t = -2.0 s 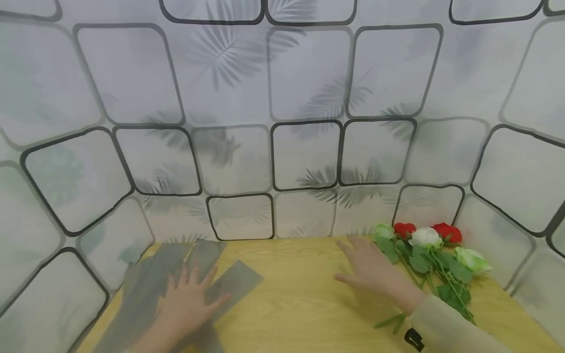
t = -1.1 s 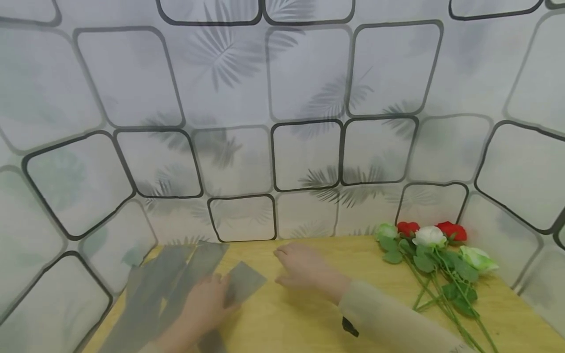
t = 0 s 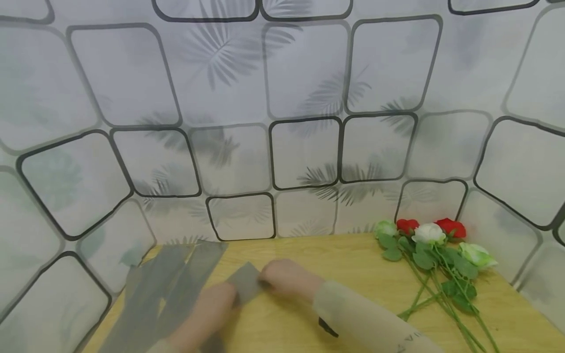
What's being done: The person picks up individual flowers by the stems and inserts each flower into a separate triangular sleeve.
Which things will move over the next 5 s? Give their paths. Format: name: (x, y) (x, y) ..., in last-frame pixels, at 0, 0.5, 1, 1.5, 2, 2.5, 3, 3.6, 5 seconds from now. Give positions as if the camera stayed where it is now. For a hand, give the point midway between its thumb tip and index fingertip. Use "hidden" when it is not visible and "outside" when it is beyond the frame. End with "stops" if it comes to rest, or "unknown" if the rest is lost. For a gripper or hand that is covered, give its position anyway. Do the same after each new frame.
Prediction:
grey translucent triangular sleeve: (240, 286) (247, 283) (252, 281) (262, 277) (276, 270) (222, 312) (230, 313) (232, 307) (230, 299)
left hand: (235, 304) (237, 300) (238, 293) (247, 282) (265, 275) (286, 296) (303, 299) (303, 290) (300, 277)
right hand: (267, 286) (277, 282) (282, 275) (293, 267) (310, 265) (324, 268) (322, 277) stops

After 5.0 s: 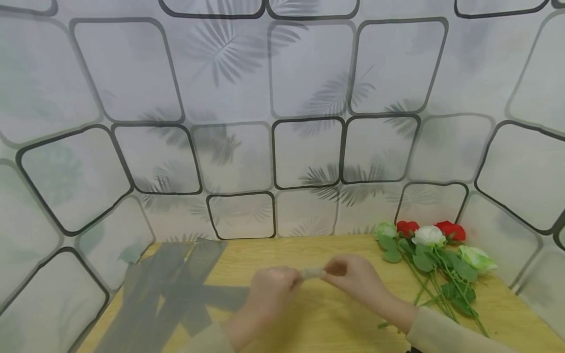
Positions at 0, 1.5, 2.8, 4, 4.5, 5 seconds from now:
grey translucent triangular sleeve: (233, 298) (236, 299) (229, 300) (226, 302) (223, 302) (221, 303)
left hand: (301, 277) (314, 281) (302, 276) (299, 278) (294, 284) (292, 285)
right hand: (322, 274) (313, 282) (318, 288) (371, 270) (422, 257) (450, 271)

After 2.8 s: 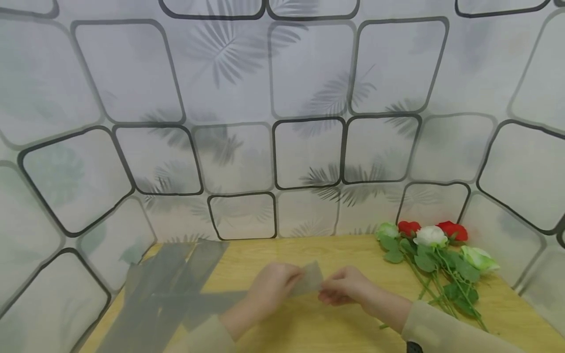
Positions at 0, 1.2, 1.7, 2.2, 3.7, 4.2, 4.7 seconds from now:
white rose: (433, 245) (433, 245) (433, 245) (433, 245) hidden (435, 236) (428, 207)
left hand: (303, 277) (300, 279) (295, 284) stops
right hand: (319, 289) (373, 270) (424, 257) (452, 272) unknown

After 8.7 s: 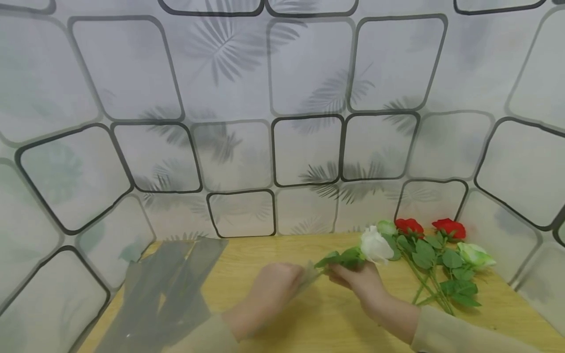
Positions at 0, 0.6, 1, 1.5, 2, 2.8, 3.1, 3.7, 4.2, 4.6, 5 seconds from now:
white rose: (355, 255) (341, 264) (337, 265) (333, 270) (332, 270) (312, 275) (313, 280) (314, 275) (312, 273) (313, 267) (314, 265)
grey translucent triangular sleeve: (290, 302) (305, 291) (305, 294) (298, 291) (280, 308) (301, 289) (303, 293) (307, 284) (307, 279) (306, 275) (307, 273)
left hand: (301, 276) (306, 276) (308, 274) (305, 268) (304, 268) (305, 269) (307, 269) (307, 267) (311, 262) (310, 255) (318, 250)
right hand: (330, 263) (323, 273) (323, 275) (351, 254) (350, 245) (327, 264) (320, 271) (320, 274) (315, 271) (328, 258) (321, 266)

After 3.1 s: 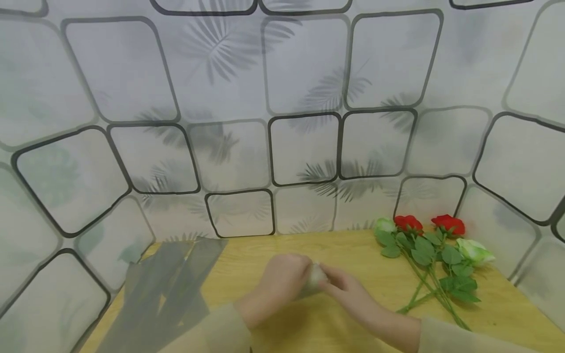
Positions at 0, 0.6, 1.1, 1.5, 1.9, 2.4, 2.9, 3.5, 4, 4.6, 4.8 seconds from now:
white rose: (312, 278) (313, 274) (310, 272) (311, 266) (313, 263) (315, 265) (301, 268) (299, 263) (293, 250) (278, 241) (271, 247)
grey translucent triangular sleeve: (302, 292) (306, 283) (306, 277) (305, 273) (306, 272) (304, 275) (270, 289) (264, 294) (260, 292) (262, 293) (264, 296)
left hand: (306, 268) (306, 266) (309, 261) (309, 254) (316, 249) (319, 251) (297, 254) (269, 287) (267, 282) (269, 269) (263, 275)
right hand: (319, 270) (318, 273) (313, 270) (326, 257) (320, 265) (319, 266) (322, 268) (325, 260) (313, 245) (284, 261) (280, 265)

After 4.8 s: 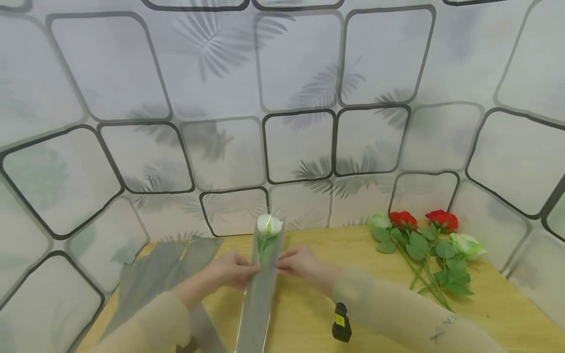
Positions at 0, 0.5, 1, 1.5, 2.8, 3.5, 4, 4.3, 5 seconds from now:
white rose: (267, 245) (252, 254) (249, 258) (246, 258) (246, 253) stops
grey translucent triangular sleeve: (260, 294) (254, 297) (249, 300) (246, 299) (246, 306) stops
grey translucent triangular sleeve: (185, 275) (185, 275) (185, 275) (185, 275) (185, 275) (208, 259) (208, 264) (206, 260) (227, 248)
left hand: (259, 274) (248, 284) (243, 288) (239, 289) (203, 273) (203, 280) (201, 281) (201, 273) (223, 257)
right hand: (276, 263) (265, 269) (261, 271) (259, 271) (240, 270) (223, 290) (225, 287) (227, 280) (247, 244)

